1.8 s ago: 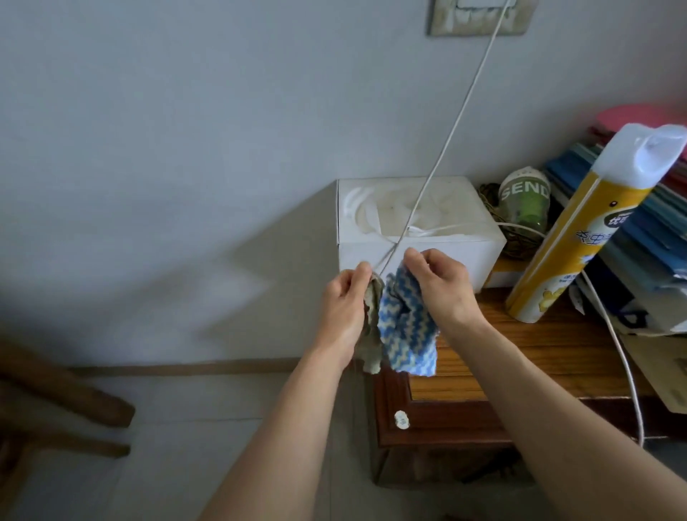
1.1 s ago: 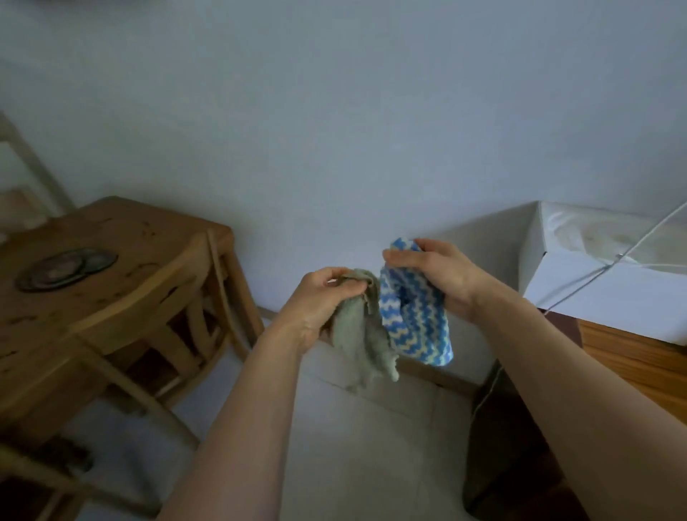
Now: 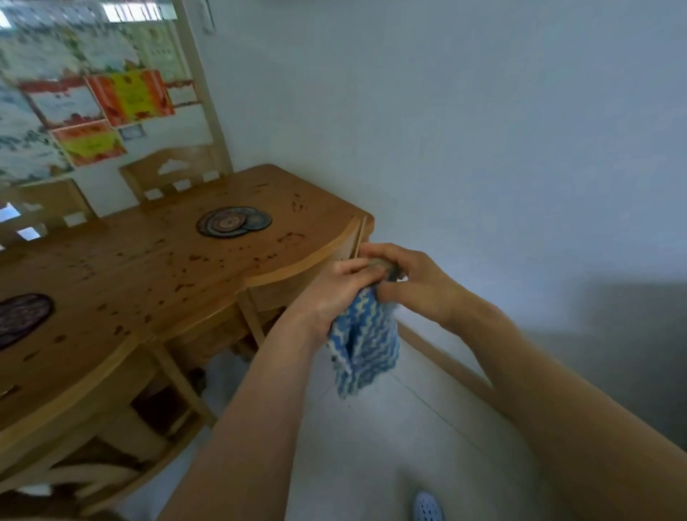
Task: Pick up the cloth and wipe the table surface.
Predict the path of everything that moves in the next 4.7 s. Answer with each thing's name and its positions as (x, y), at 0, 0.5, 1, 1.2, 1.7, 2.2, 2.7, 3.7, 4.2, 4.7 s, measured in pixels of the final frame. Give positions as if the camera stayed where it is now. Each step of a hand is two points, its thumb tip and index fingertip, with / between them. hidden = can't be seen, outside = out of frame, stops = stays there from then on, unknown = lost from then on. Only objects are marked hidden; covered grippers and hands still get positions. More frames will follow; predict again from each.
blue and white zigzag cloth: (364, 338) (374, 223) (363, 183) (349, 173) (322, 162) (300, 157) (291, 193) (285, 215) (279, 206) (287, 203)
green cloth: (384, 271) (372, 197) (356, 154) (344, 143) (320, 148) (298, 145) (309, 197) (301, 209) (298, 202) (307, 201)
left hand: (387, 270)/(394, 274) (364, 212)/(359, 211) (337, 166)/(339, 168) (326, 156)/(328, 159) (304, 157)/(306, 156) (282, 154)/(286, 150) (296, 202)/(299, 204) (262, 208)/(250, 207) stops
right hand: (379, 296)/(359, 258) (378, 205)/(381, 204) (361, 157)/(364, 154) (348, 144)/(350, 145) (332, 151)/(330, 147) (307, 146)/(304, 144) (311, 196)/(307, 200) (286, 210)/(282, 205) (285, 199)/(285, 193) (294, 198)/(295, 192)

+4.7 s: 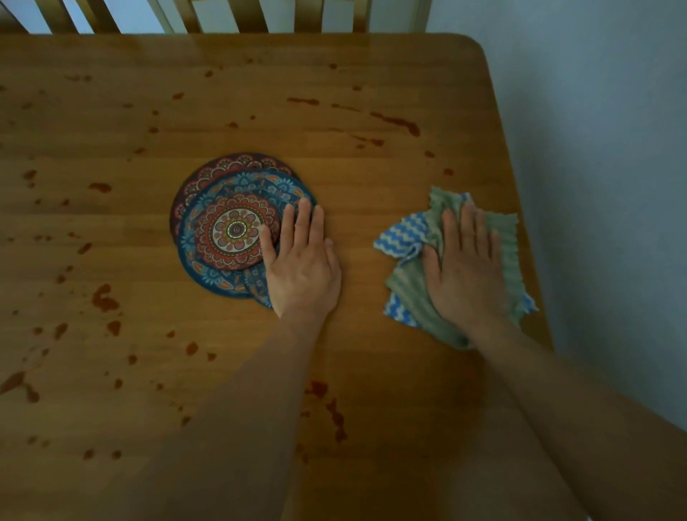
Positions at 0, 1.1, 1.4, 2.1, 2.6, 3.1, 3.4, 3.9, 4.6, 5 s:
blue and white zigzag cloth: (408, 238) (389, 184) (356, 272) (316, 405) (288, 396) (114, 416) (116, 414) (85, 433) (149, 427) (58, 403)
green cloth: (459, 269) (436, 207) (411, 284) (375, 387) (351, 400) (199, 393) (202, 387) (175, 404) (239, 420) (154, 378)
left hand: (324, 238)/(311, 205) (324, 238)/(312, 208) (324, 239)/(313, 208) (342, 252)/(338, 230) (379, 376)/(361, 335) (220, 356)/(177, 330) (221, 347)/(178, 324) (202, 365)/(156, 338) (281, 403)/(241, 357) (183, 345)/(140, 312)
right hand: (430, 245)/(454, 212) (409, 182)/(436, 156) (369, 273)/(376, 232) (326, 372)/(357, 316) (392, 312)/(387, 279) (347, 323)/(358, 284) (345, 323)/(358, 285) (346, 323)/(359, 284) (343, 323)/(360, 285) (339, 324)/(359, 283)

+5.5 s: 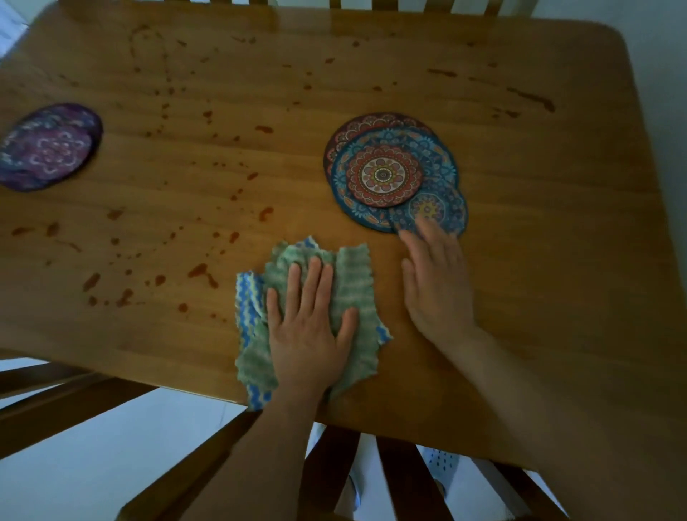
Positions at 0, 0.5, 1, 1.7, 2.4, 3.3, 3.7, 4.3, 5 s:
blue and white zigzag cloth: (250, 312) (198, 291) (225, 244) (216, 268) (265, 228) (262, 281) (243, 200) (231, 263) (259, 296)
green cloth: (313, 320) (271, 284) (288, 256) (296, 298) (281, 261) (335, 286) (306, 199) (302, 270) (331, 298)
left hand: (350, 308)/(322, 268) (290, 254)/(253, 228) (322, 242)/(299, 204) (268, 254)/(261, 239) (260, 284)/(267, 263) (312, 266)/(285, 233) (278, 179)/(255, 156) (268, 245)/(252, 215) (302, 280)/(284, 248)
right hand: (412, 257)/(408, 231) (344, 233)/(346, 204) (343, 228)/(345, 210) (299, 240)/(298, 231) (303, 253)/(297, 252) (329, 206)/(324, 190) (333, 212)/(328, 190) (334, 209)/(330, 185) (327, 207)/(329, 185)

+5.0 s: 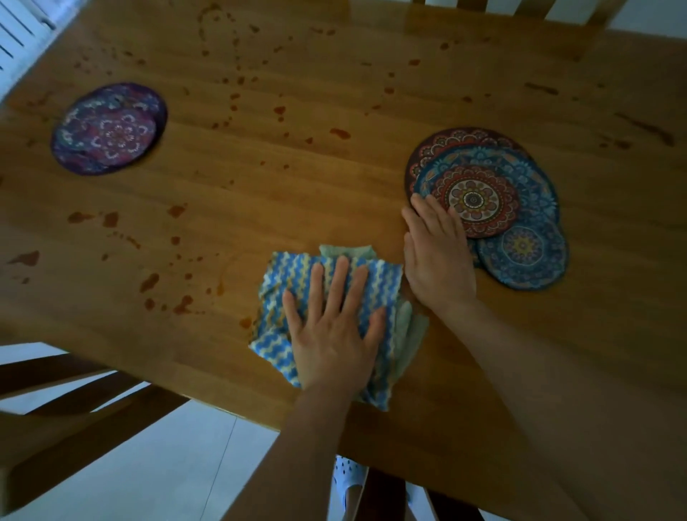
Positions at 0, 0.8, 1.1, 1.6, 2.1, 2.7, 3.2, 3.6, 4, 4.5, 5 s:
blue and white zigzag cloth: (327, 320) (331, 311) (250, 349) (284, 276) (236, 270) (239, 261) (269, 184) (221, 204) (267, 140) (261, 221) (282, 178)
green cloth: (408, 333) (406, 326) (338, 327) (301, 213) (314, 272) (308, 289) (327, 204) (287, 229) (329, 162) (303, 259) (337, 204)
left hand: (378, 309)/(357, 270) (384, 296)/(361, 253) (292, 315)/(255, 286) (331, 251)/(301, 218) (282, 249)/(257, 214) (283, 258)/(277, 219) (311, 175)/(302, 141) (260, 199)/(253, 165) (303, 136)/(293, 105) (300, 231)/(315, 197) (321, 178)/(317, 142)
right hand: (410, 230)/(411, 205) (400, 239)/(393, 212) (366, 260)/(353, 237) (365, 260)/(356, 229) (364, 256)/(357, 232) (340, 221)/(353, 207) (333, 214)/(350, 195) (334, 213)/(350, 193) (333, 212)/(352, 186) (330, 200)/(362, 177) (328, 201)/(361, 180)

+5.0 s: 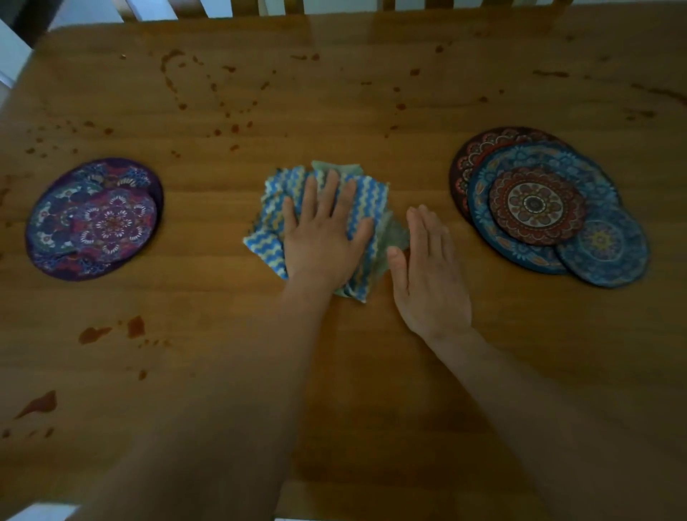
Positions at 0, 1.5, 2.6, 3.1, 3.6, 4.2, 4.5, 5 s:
blue and white zigzag cloth: (319, 228) (382, 265) (372, 244) (331, 204) (351, 244) (348, 294) (330, 312) (150, 315)
green cloth: (389, 242) (380, 229) (420, 230) (391, 213) (416, 259) (402, 314) (370, 354) (195, 359)
left hand: (366, 218)/(347, 179) (345, 275)/(346, 264) (277, 260)/(270, 232) (276, 258)/(268, 230) (277, 258)/(269, 231) (275, 262)/(269, 233) (272, 277)/(276, 252) (96, 324)/(114, 303)
right hand: (395, 245)/(415, 212) (418, 239)/(410, 229) (361, 268)/(350, 233) (318, 220)/(315, 187) (346, 250)/(341, 233) (333, 310)/(325, 277) (298, 324)/(318, 284) (114, 351)/(147, 297)

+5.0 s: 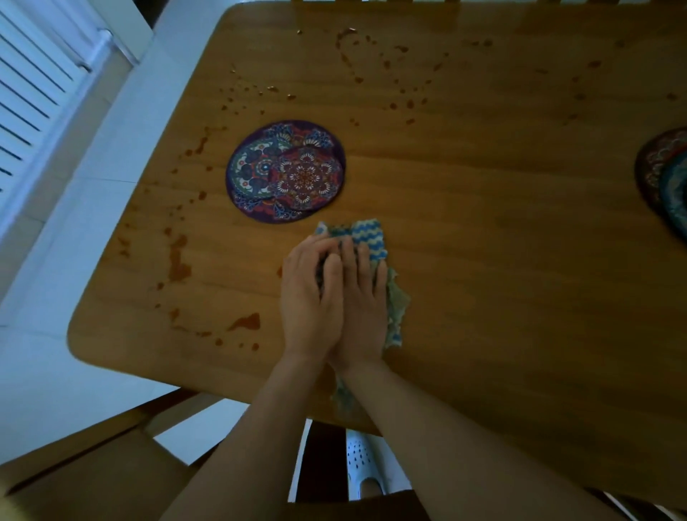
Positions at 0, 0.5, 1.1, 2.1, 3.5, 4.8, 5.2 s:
blue and white zigzag cloth: (357, 258) (330, 269) (231, 245) (216, 258) (101, 297) (194, 176) (205, 271)
green cloth: (395, 303) (376, 305) (283, 262) (268, 284) (165, 305) (221, 222) (194, 334)
left hand: (330, 255)/(338, 242) (358, 282)/(334, 249) (261, 242)/(224, 223) (249, 264)/(214, 240) (127, 287)/(85, 284) (206, 186)/(209, 158) (205, 302)/(227, 266)
right hand: (320, 285)/(339, 245) (401, 236)/(405, 207) (397, 238)/(404, 208) (396, 236)/(404, 208) (250, 236)/(245, 207) stops

